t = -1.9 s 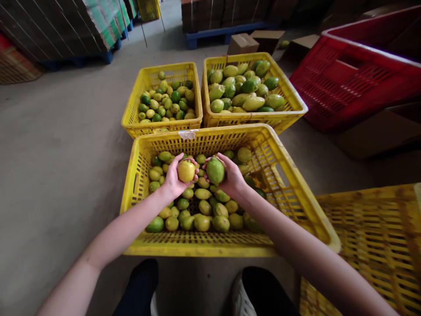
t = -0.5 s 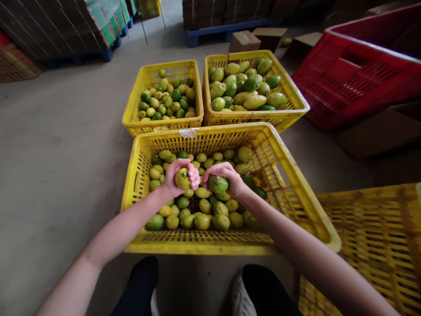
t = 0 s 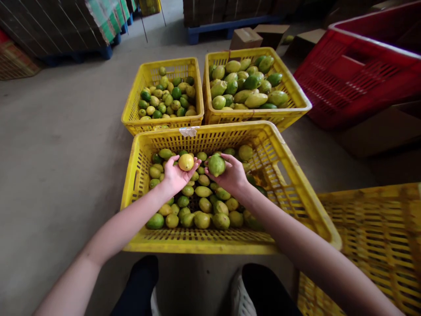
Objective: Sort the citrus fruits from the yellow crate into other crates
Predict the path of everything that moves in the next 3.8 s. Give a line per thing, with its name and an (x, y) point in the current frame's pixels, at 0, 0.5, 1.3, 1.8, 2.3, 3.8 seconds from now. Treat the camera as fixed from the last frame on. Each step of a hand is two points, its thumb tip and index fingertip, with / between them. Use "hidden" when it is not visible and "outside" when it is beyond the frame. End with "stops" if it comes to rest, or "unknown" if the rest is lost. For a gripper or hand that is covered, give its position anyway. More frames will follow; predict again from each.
large bumpy green citrus: (216, 166) (221, 162) (227, 163) (224, 165) (235, 143) (238, 100)
right hand: (219, 155)/(214, 157) (224, 151)/(214, 154) (230, 152)/(224, 150) (226, 154)/(220, 152) (237, 134)/(235, 129) (184, 179)/(182, 169)

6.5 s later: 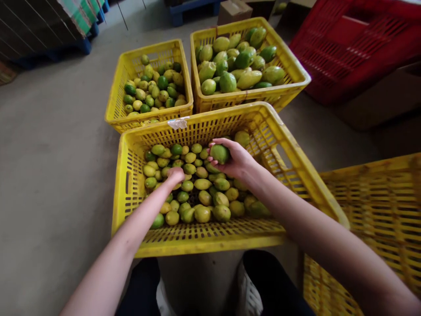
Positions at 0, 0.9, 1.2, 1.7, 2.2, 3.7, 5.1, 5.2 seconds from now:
oval green citrus: (220, 154) (222, 153) (222, 153) (218, 157) (213, 157) (215, 159) (214, 163) (212, 163)
long pale yellow citrus: hidden (185, 178) (195, 177) (196, 166) (194, 155) (188, 160) (184, 167) (184, 168)
left hand: (191, 180)/(184, 178) (187, 181)/(180, 182) (195, 180)/(183, 183) (195, 169)/(188, 174) (191, 156)/(192, 158) (175, 144)/(189, 151) (181, 149)/(195, 161) (181, 149)/(193, 161)
right hand: (212, 142)/(214, 144) (215, 141)/(217, 143) (214, 141)/(217, 144) (210, 146)/(212, 146) (206, 144)/(205, 146) (206, 142)/(209, 148) (203, 151)/(203, 155) (203, 150)/(203, 154)

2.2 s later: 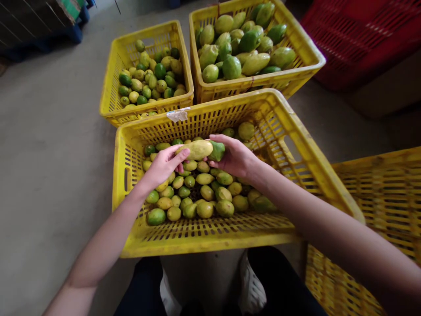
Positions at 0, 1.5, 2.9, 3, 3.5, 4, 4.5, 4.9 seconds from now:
oval green citrus: (217, 151) (220, 153) (217, 158) (216, 158) (213, 157) (215, 159) (214, 159) (217, 160)
long pale yellow citrus: (197, 150) (189, 155) (186, 163) (186, 164) (183, 163) (184, 161) (183, 165) (185, 165)
left hand: (193, 151)/(194, 153) (176, 138)/(191, 145) (182, 143)/(197, 156) (182, 143)/(196, 156) (178, 146)/(193, 149) (181, 143)/(191, 149) (187, 144)/(192, 152) (182, 143)/(194, 152)
right hand: (209, 138)/(208, 140) (210, 135)/(212, 142) (206, 145)/(206, 149) (205, 144)/(206, 148) (202, 143)/(203, 147) (203, 145)/(204, 149) stops

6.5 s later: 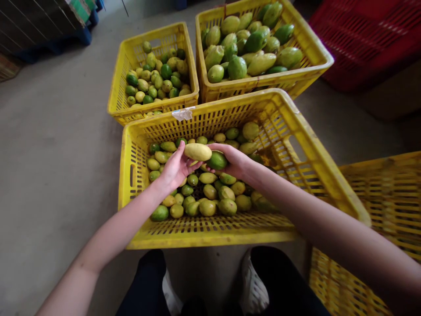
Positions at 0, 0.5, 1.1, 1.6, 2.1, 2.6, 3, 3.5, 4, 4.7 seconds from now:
oval green citrus: (218, 161) (222, 158) (220, 155) (223, 149) (221, 147) (220, 150) stops
long pale yellow citrus: (197, 152) (203, 157) (198, 152) (193, 148) (193, 146) (182, 150) (183, 152) (184, 153) (180, 150) (179, 153)
left hand: (183, 142)/(194, 146) (199, 154)/(198, 146) (201, 157)/(188, 149) (202, 157)/(192, 141) (190, 146)/(188, 135) (184, 139)/(190, 139) (181, 138)/(194, 141) (181, 139)/(195, 141) (174, 135)/(188, 137) (175, 136)/(187, 139)
right hand: (205, 146)/(204, 151) (207, 143)/(208, 148) (209, 144)/(211, 143) (210, 141)/(214, 142) (216, 130)/(215, 136) (214, 133)/(214, 137) (215, 136)/(213, 141) (214, 135)/(211, 143) (215, 137)/(215, 144) (214, 135)/(214, 141)

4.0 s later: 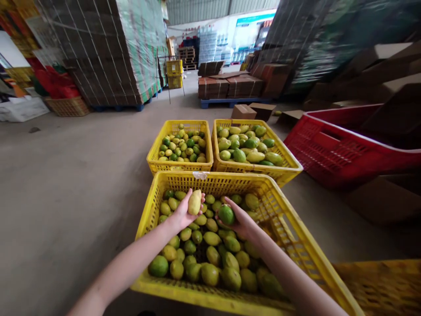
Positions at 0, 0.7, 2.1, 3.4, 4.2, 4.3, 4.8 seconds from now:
oval green citrus: (226, 214) (227, 213) (214, 200) (196, 201) (187, 203) stops
long pale yellow citrus: (195, 202) (193, 204) (200, 208) (210, 205) (224, 207) stops
left hand: (193, 189)/(203, 194) (194, 190)/(202, 195) (193, 190)/(206, 190) (194, 188)/(201, 196) (185, 191)/(190, 188) (184, 191)/(188, 189) (183, 191)/(189, 186)
right hand: (222, 199)/(222, 205) (222, 198)/(221, 203) (193, 222)/(202, 194) (202, 216)/(206, 196) (224, 196)/(217, 191) stops

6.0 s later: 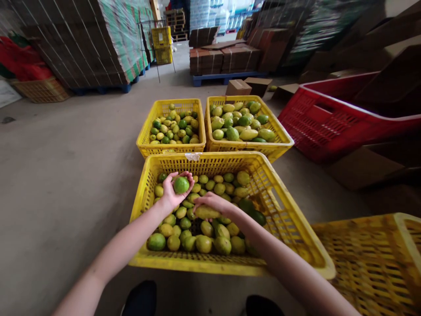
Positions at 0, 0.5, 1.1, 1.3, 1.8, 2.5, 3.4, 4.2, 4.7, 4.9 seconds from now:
oval green citrus: (181, 184) (185, 189) (195, 196) (210, 185) hidden hidden hidden hidden hidden hidden
long pale yellow citrus: (207, 212) (200, 162) (168, 129) stops
round yellow-green citrus: hidden hidden hidden hidden hidden hidden (202, 185) (174, 183) (177, 185) (178, 186)
left hand: (179, 174)/(184, 171) (185, 179)/(189, 176) (194, 189)/(197, 189) (213, 177)/(216, 179) (236, 121)/(235, 118) (181, 207)/(183, 202) (199, 179)/(207, 177) (175, 173)/(177, 174) (178, 176)/(180, 176) (179, 176)/(182, 177)
right hand: (195, 201)/(196, 205) (186, 151)/(183, 158) (217, 177)/(214, 177) (220, 193)/(219, 196) (225, 182)/(223, 185) (220, 190)/(222, 193) (217, 210)/(217, 207) (216, 212)/(217, 210) (204, 231)/(198, 230) (208, 230)/(199, 227)

